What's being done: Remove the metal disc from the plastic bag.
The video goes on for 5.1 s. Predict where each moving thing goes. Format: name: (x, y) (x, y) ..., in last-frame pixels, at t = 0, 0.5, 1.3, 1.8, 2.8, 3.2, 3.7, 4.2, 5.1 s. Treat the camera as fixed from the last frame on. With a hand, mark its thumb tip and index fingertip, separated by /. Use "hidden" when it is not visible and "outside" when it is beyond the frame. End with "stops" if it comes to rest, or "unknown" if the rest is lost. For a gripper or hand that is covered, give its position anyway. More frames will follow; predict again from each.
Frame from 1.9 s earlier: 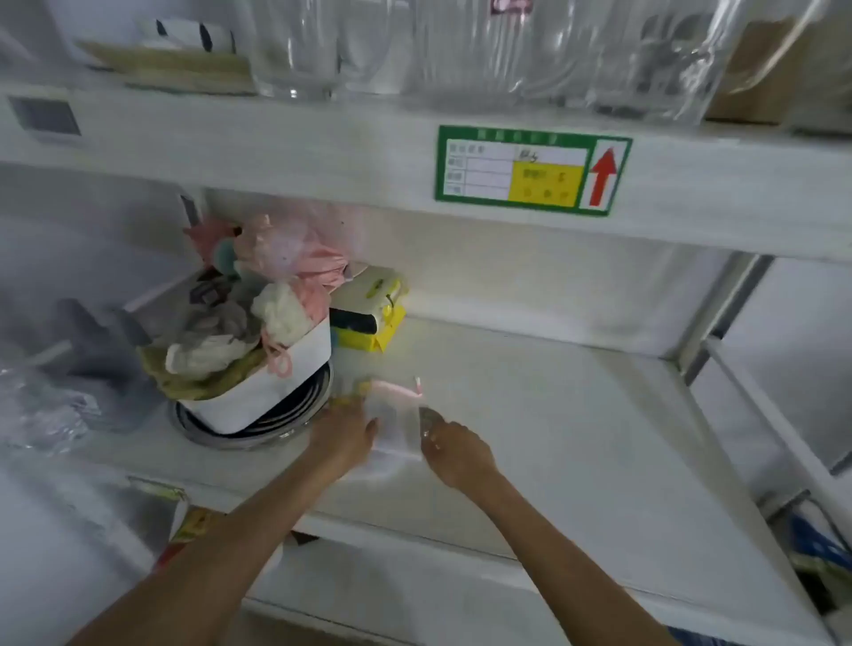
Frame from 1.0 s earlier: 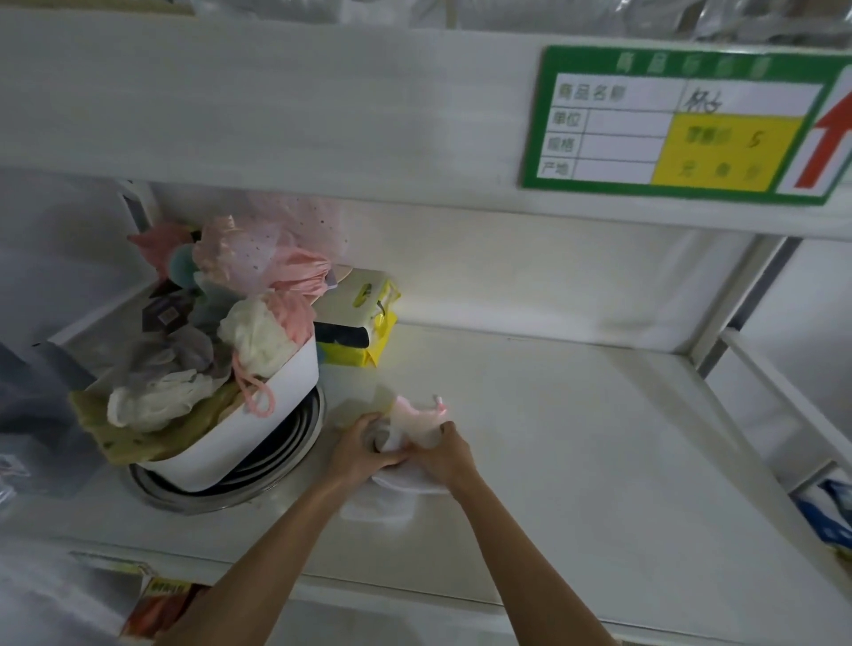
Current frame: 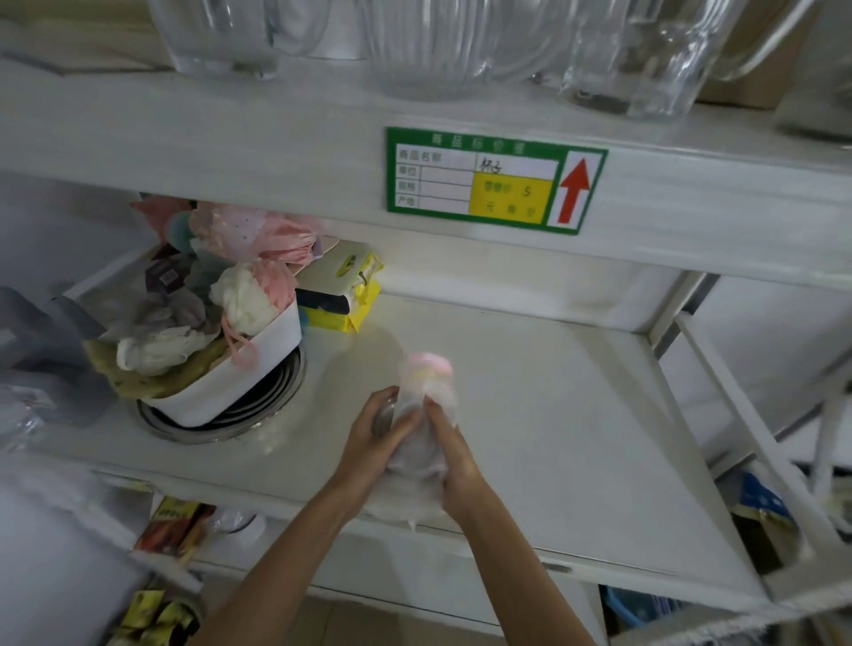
small metal strainer disc: (386, 422) (371, 430) (367, 443) (366, 435) (364, 434) (392, 408) (416, 415) (402, 389) (393, 378)
translucent bag with pink trim: (419, 420) (408, 435) (392, 434) (384, 490) (379, 500) (383, 497) (378, 488) (386, 474) (429, 493)
left hand: (419, 410)/(411, 392) (407, 421)/(396, 403) (406, 466)/(398, 441) (407, 450)/(378, 423) (392, 476)/(377, 440) (386, 464)/(374, 440) (370, 477)/(360, 451) (378, 463)/(364, 434) (383, 463)/(385, 451)
right hand: (421, 398)/(410, 406) (409, 409)/(405, 410) (415, 441)/(396, 409) (420, 449)/(397, 381) (389, 414)/(384, 416) (427, 409)/(421, 403) (437, 410)/(441, 397) (431, 383)/(433, 370) (358, 465)/(365, 479)

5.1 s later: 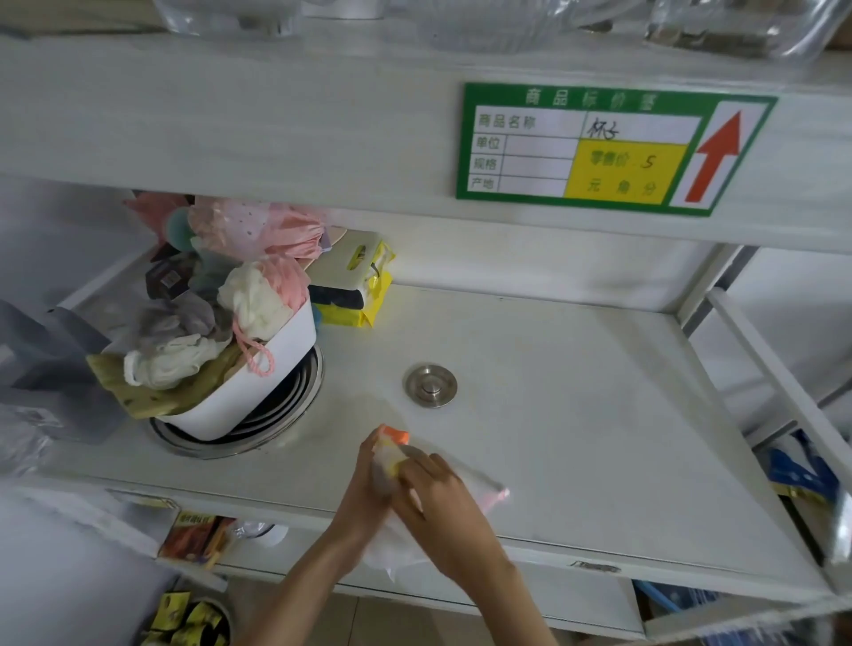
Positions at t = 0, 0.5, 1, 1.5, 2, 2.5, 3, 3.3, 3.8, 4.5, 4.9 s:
medium metal strainer disc: hidden hidden (429, 458) (426, 453) (421, 441) (419, 428) (421, 412) (425, 415) stops
translucent bag with pink trim: (469, 499) (504, 538) (427, 552) (418, 535) (407, 517) (395, 528) (400, 523) (405, 525) (398, 542) (388, 579) (391, 564)
translucent bag with yellow trim: hidden (424, 511) (412, 506) (392, 472) (368, 464) (352, 474) (360, 468) (363, 469) (375, 486) (352, 511) (350, 499)
left hand: (418, 470)/(418, 455) (437, 533)/(422, 474) (413, 498)/(427, 491) (405, 481)/(409, 484) (378, 484)/(387, 489) (366, 492)/(366, 500) (367, 487)/(372, 488) (372, 490)/(379, 486) (386, 500)/(395, 499) (361, 540)/(369, 532) (358, 524)/(374, 516)
right hand: (395, 476)/(401, 490) (442, 469)/(437, 455) (445, 457)/(437, 452) (426, 455)/(426, 452) (452, 445)/(445, 432) (451, 425)/(451, 403) (451, 412)/(454, 383) (457, 421)/(458, 403) (432, 474)/(427, 459) (455, 470)/(446, 464) (450, 468)/(452, 444)

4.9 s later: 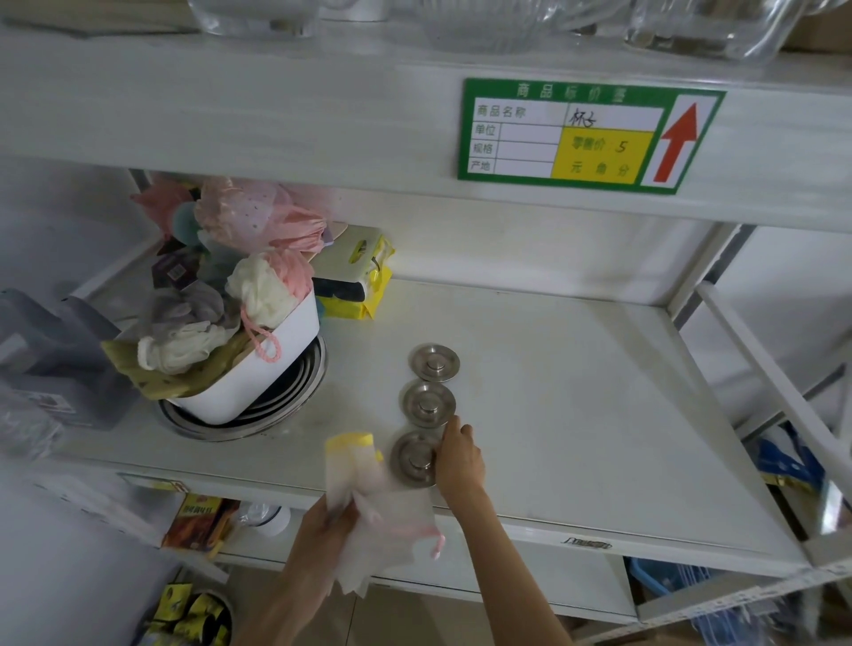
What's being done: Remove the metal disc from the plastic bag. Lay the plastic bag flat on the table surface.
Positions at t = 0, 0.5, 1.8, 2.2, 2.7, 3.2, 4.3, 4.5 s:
translucent bag with pink trim: (394, 535) (410, 520) (509, 411) (499, 381) (509, 380) stops
translucent bag with yellow trim: (354, 478) (375, 466) (450, 470) (461, 464) (458, 464) (476, 499) (564, 399) (566, 403)
left hand: (362, 501)/(376, 495) (380, 480)/(390, 478) (466, 471)/(453, 462) (471, 469)/(452, 445) (469, 465)/(447, 442) (484, 489)/(462, 467) (497, 458)/(495, 452) (494, 461)/(487, 451)
right hand: (449, 451)/(451, 429) (471, 487)/(440, 451) (524, 368)/(514, 364) (514, 368)/(509, 345) (503, 393)/(492, 379) (504, 450)/(507, 443) (598, 376)/(591, 367) (596, 374)/(590, 355)

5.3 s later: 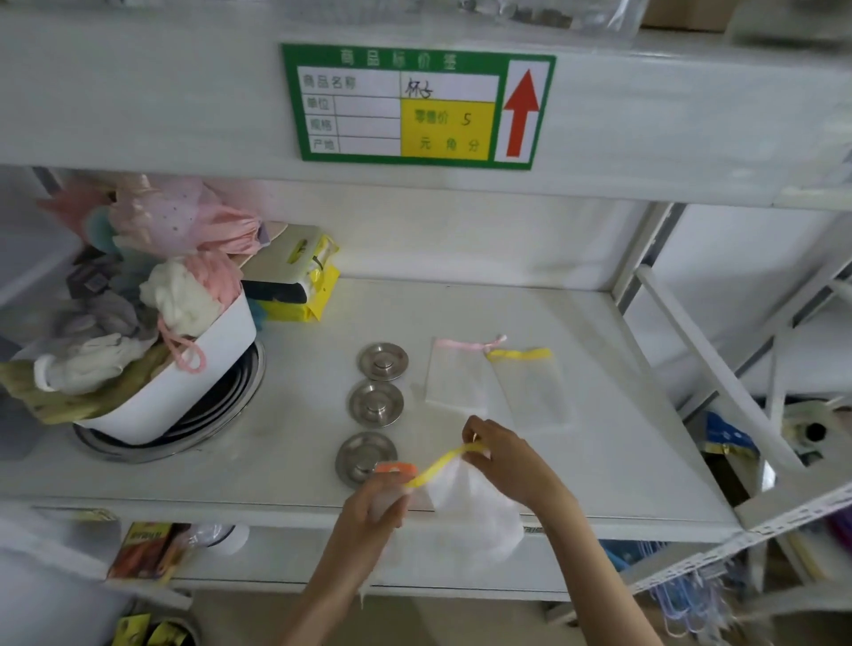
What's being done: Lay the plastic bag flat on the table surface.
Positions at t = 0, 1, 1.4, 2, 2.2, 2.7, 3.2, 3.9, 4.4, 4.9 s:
translucent bag with pink trim: (458, 376) (458, 376) (458, 376) (458, 376) (458, 376) (458, 376) (458, 376) (461, 363) (449, 358) (445, 363)
translucent bag with yellow trim: (530, 389) (530, 389) (530, 389) (530, 389) (530, 389) (530, 389) (530, 389) (527, 371) (520, 360) (515, 365)
translucent bag with yellow trim: (466, 506) (461, 447) (461, 447) (461, 447) (461, 447) (461, 447) (461, 455) (459, 464) (459, 464) (448, 455)
translucent bag with orange trim: (390, 513) (444, 504) (502, 504) (554, 478) (552, 473) (557, 470) (556, 475) (541, 476) (541, 476) (529, 463)
left hand: (419, 496)/(422, 483) (460, 497)/(475, 501) (506, 527)/(523, 532) (507, 518)/(518, 516) (495, 506)/(505, 503) (432, 467)/(444, 454) (444, 480)/(463, 435) (479, 399)/(479, 370) (463, 387)/(465, 370) (471, 487)/(467, 470)
right hand: (466, 448)/(468, 443) (444, 453)/(453, 453) (516, 460)/(532, 463) (560, 430)/(560, 434) (562, 423)/(557, 420) (569, 475)/(556, 455) (530, 482)/(536, 444) (526, 402)/(526, 382) (506, 384)/(509, 367) (506, 504)/(504, 465)

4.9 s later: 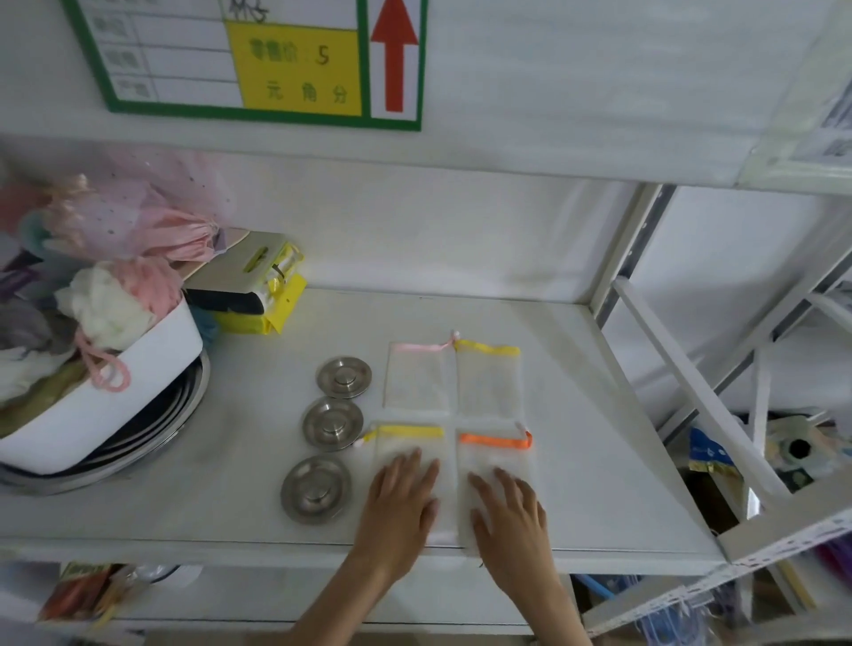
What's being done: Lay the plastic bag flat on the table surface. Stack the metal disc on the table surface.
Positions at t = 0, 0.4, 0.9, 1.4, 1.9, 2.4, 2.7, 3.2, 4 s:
left hand: (432, 518)/(430, 497) (430, 489)/(432, 448) (429, 428)/(432, 401) (408, 413)/(410, 404) (333, 434)/(343, 418) (305, 450)/(341, 422) (317, 413)/(343, 388) (345, 382)/(362, 367) (316, 435)/(351, 413)
right hand: (471, 536)/(470, 491) (470, 487)/(473, 449) (481, 432)/(488, 405) (467, 426)/(474, 410) (430, 441)/(436, 428) (319, 524)/(320, 487) (315, 593)/(330, 561) (285, 607)/(306, 532) (260, 621)/(290, 545)

